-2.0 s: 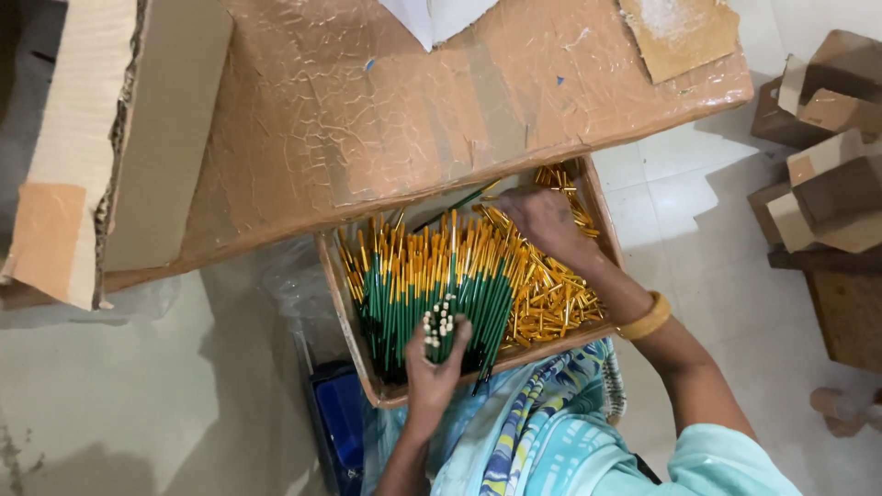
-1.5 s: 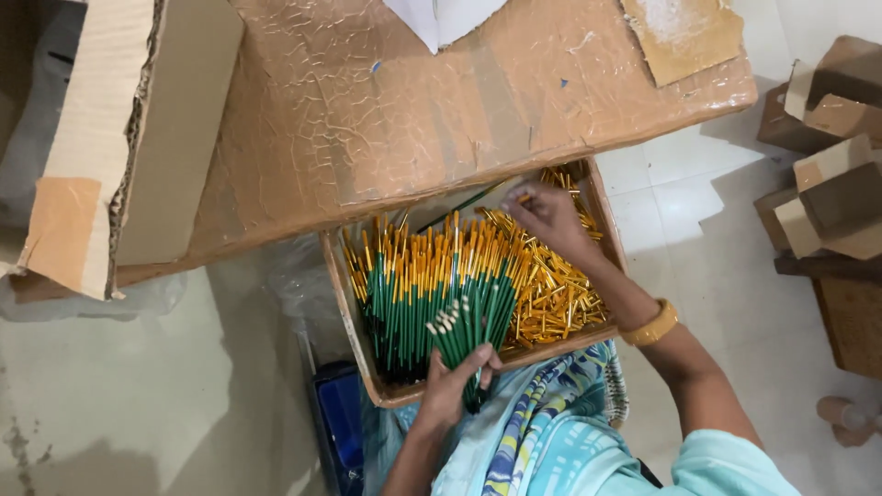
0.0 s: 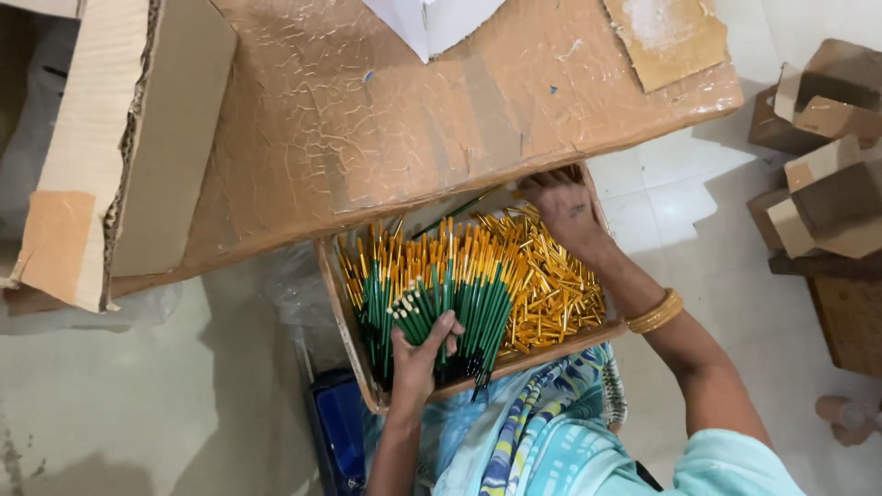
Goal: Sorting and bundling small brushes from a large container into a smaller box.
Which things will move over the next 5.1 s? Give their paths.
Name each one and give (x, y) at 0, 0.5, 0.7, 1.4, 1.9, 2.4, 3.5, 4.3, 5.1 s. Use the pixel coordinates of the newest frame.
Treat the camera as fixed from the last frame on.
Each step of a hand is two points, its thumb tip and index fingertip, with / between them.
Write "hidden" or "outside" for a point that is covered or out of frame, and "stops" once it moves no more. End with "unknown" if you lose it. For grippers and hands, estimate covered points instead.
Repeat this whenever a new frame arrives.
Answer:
bundle of green brush handles: (420, 322) (446, 305) (446, 305) (430, 313) (437, 306) (468, 328) (449, 312) (422, 318) (447, 309)
gold brush tip: hidden hidden hidden hidden (515, 234) (504, 255) hidden hidden hidden
left hand: (448, 314)/(449, 309) (472, 301)/(479, 290) (478, 304)/(479, 293) (459, 311)/(450, 299) (469, 305)/(472, 291) (464, 336)/(472, 302) (477, 316)/(481, 303) (447, 314)/(447, 295) (484, 306)/(483, 293)
right hand: (532, 195)/(525, 187) (517, 224)/(514, 232) (514, 236)/(512, 242) (529, 196)/(520, 187) (516, 233)/(510, 235) (504, 251)/(503, 261) (520, 247)/(516, 249) (552, 205)/(547, 199) (517, 245)/(516, 246)

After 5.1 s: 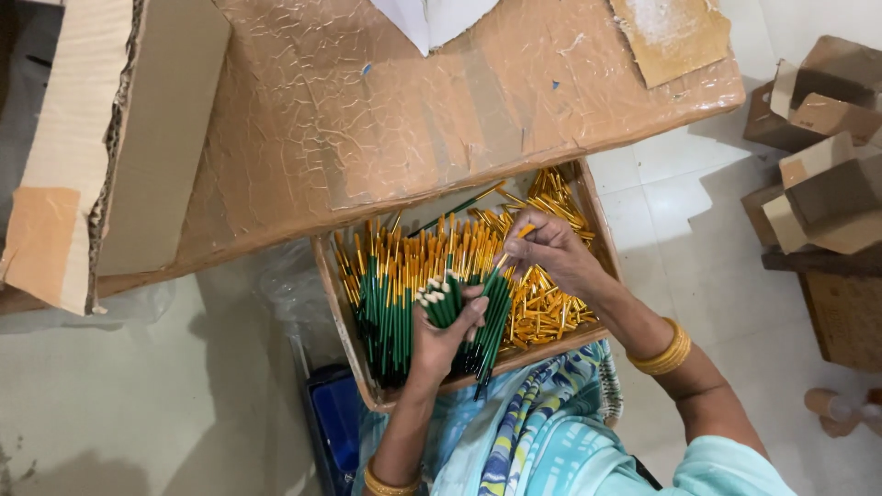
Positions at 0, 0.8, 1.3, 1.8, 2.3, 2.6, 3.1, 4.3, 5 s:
bundle of green brush handles: (444, 306) (430, 305) (439, 304) (467, 318) (435, 307) (437, 302) (455, 312) (444, 304) (431, 309)
gold brush tip: hidden hidden (514, 239) (497, 255) hidden hidden hidden hidden hidden
gold brush tip: hidden hidden hidden hidden hidden (532, 201) (505, 245) hidden hidden
left hand: (480, 303)/(479, 289) (455, 304)/(460, 290) (473, 305)/(474, 293) (463, 322)/(468, 293) (459, 309)/(464, 291) (465, 303)/(467, 284) (477, 309)/(478, 293) (478, 308)/(481, 295) (458, 312)/(462, 293)
right hand: (514, 241)/(512, 243) (526, 200)/(519, 189) (513, 237)/(511, 239) (504, 241)/(504, 251) (537, 196)/(534, 192) (523, 209)/(518, 208) (500, 252)/(499, 257) (515, 241)/(509, 247) (528, 193)/(521, 180)

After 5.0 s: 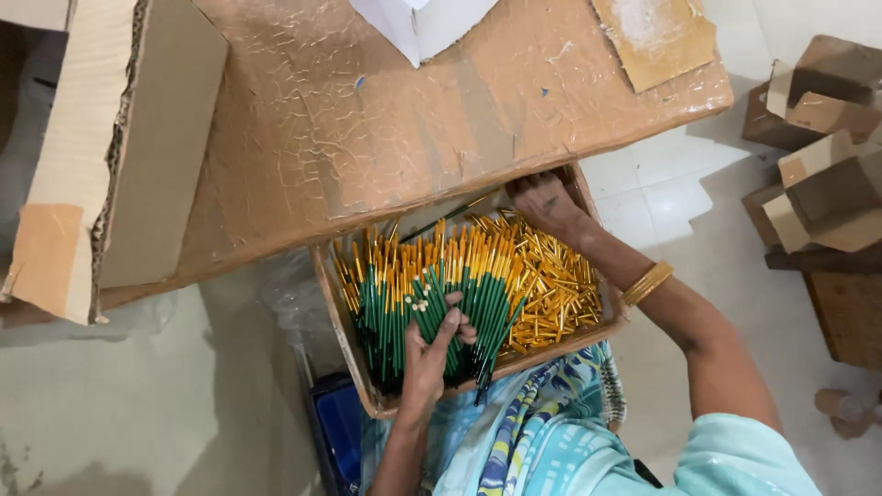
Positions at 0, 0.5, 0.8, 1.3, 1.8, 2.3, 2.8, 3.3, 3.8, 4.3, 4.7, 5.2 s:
bundle of green brush handles: (429, 311) (439, 300) (440, 303) (448, 331) (443, 310) (442, 317) (462, 359) (439, 314) (424, 313) (425, 316) (460, 334) (426, 322)
gold brush tip: hidden hidden hidden hidden hidden hidden hidden hidden (501, 229) (499, 244) (485, 252) hidden
left hand: (455, 313)/(459, 295) (468, 302)/(472, 286) (471, 306)/(477, 290) (473, 327)/(470, 310) (468, 310)/(471, 286) (479, 311)/(482, 295) (486, 362)/(491, 347) (457, 321)/(463, 304) (454, 312)/(459, 296) (456, 317)/(468, 302) (450, 333)/(456, 293) (429, 328)/(422, 307)
right hand: (524, 194)/(517, 181) (514, 225)/(511, 226) (516, 231)/(511, 238) (523, 198)/(519, 185) (511, 229)/(509, 227) (512, 246)/(510, 252) (527, 201)/(527, 203) (524, 201)/(515, 201) (504, 222)/(498, 228) (501, 234)/(498, 240) (486, 248)/(483, 253) (599, 219)/(596, 192)

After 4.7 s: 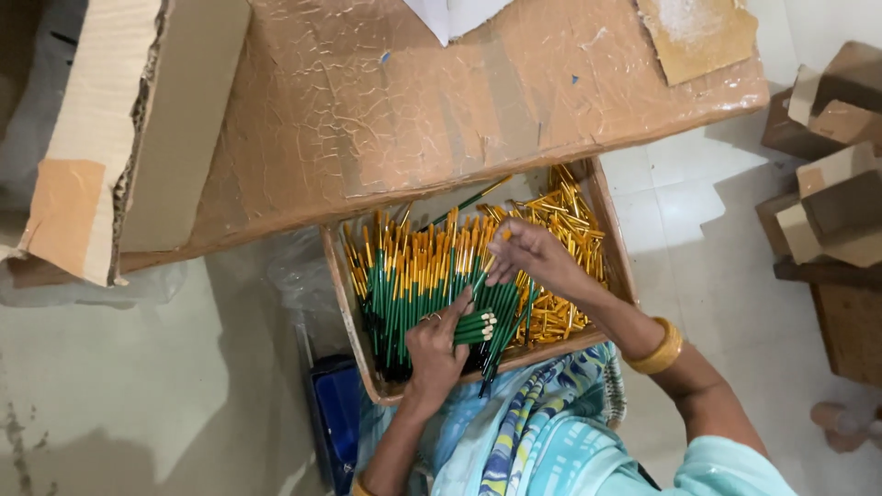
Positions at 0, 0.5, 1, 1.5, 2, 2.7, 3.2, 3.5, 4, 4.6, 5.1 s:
bundle of green brush handles: (470, 328) (435, 314) (416, 310) (441, 302) (447, 308) (420, 338) (448, 305) (468, 312) (412, 338) (441, 295) (455, 314)
gold brush tip: hidden hidden hidden (529, 220) (516, 249) hidden hidden hidden hidden hidden hidden
gold brush tip: hidden hidden hidden hidden hidden hidden (517, 242) (509, 258) hidden hidden hidden
gold brush tip: hidden hidden hidden hidden hidden hidden hidden hidden hidden (520, 228) (499, 264)
left hand: (460, 327)/(468, 287) (438, 320)/(432, 299) (435, 314)/(437, 301) (465, 304)/(473, 287) (482, 312)/(485, 293) (438, 339)/(439, 320) (474, 306)/(482, 293) (479, 315)/(481, 294) (432, 339)/(434, 328) (462, 304)/(468, 289) (453, 317)/(448, 298)
right hand: (501, 243)/(497, 248) (614, 222)/(613, 195) (533, 197)/(517, 175) (529, 215)/(523, 217) (518, 245)/(515, 251) (554, 207)/(550, 197) (521, 239)/(514, 243) (507, 256)/(505, 258) (543, 204)/(542, 201) (521, 226)/(514, 229) (505, 250)/(502, 255)

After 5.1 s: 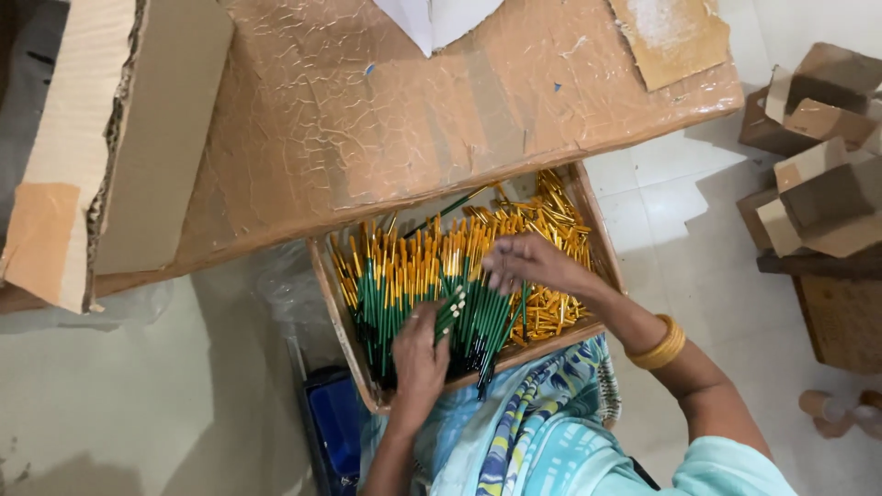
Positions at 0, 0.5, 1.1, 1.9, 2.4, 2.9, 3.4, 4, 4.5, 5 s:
bundle of green brush handles: (446, 316) (402, 310) (452, 307) (396, 331) (399, 310) (440, 309) (442, 323) (406, 310) (436, 303) (400, 327)
left hand: (445, 319)/(439, 300) (425, 314)/(430, 313) (457, 312)/(459, 289) (412, 337)/(412, 320) (418, 315)/(410, 290) (459, 308)/(473, 296) (437, 322)/(438, 296) (434, 311)/(434, 289) (470, 305)/(472, 287) (421, 327)/(424, 312)
right hand: (494, 250)/(491, 255) (504, 203)/(513, 206) (482, 251)/(482, 256) (540, 190)/(537, 176) (544, 197)/(541, 189) (498, 239)/(494, 244) (492, 235)/(492, 237) (532, 190)/(528, 182) (502, 242)/(501, 244) (515, 192)/(510, 184)

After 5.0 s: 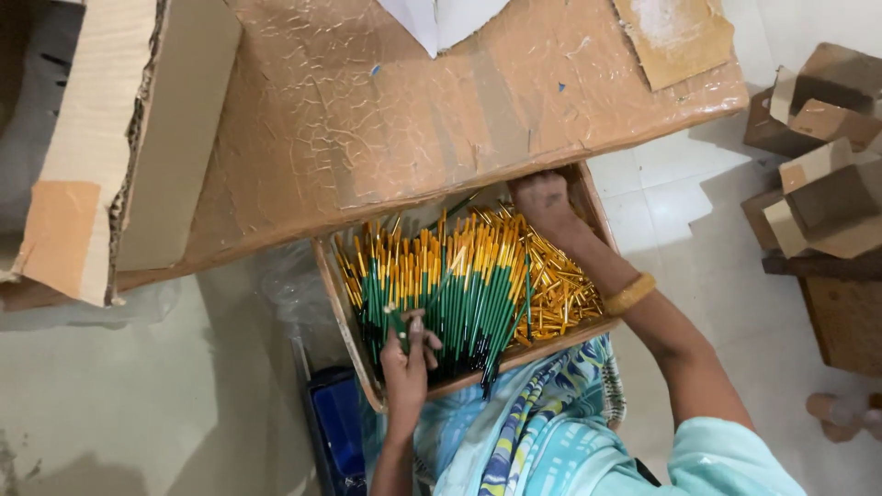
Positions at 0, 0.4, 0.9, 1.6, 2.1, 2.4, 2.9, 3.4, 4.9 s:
bundle of green brush handles: (400, 327) (400, 326) (429, 312) (404, 336) (412, 320) (431, 309) (444, 318) (423, 309) (419, 333)
gold brush tip: hidden hidden hidden hidden (514, 195) (495, 249) (473, 270) hidden hidden
left hand: (421, 327)/(423, 312) (425, 319)/(422, 295) (457, 311)/(470, 295) (419, 325)/(426, 313) (434, 322)/(433, 296) (457, 314)/(467, 295) (446, 317)/(446, 293) (430, 323)/(432, 297) (426, 341)/(428, 322)
right hand: (514, 191)/(509, 183) (500, 199)/(499, 195) (488, 245)/(485, 253) (549, 192)/(545, 191) (517, 205)/(516, 201) (496, 244)/(491, 247) (495, 243)/(491, 247) (524, 198)/(520, 191) (528, 189)/(530, 186)

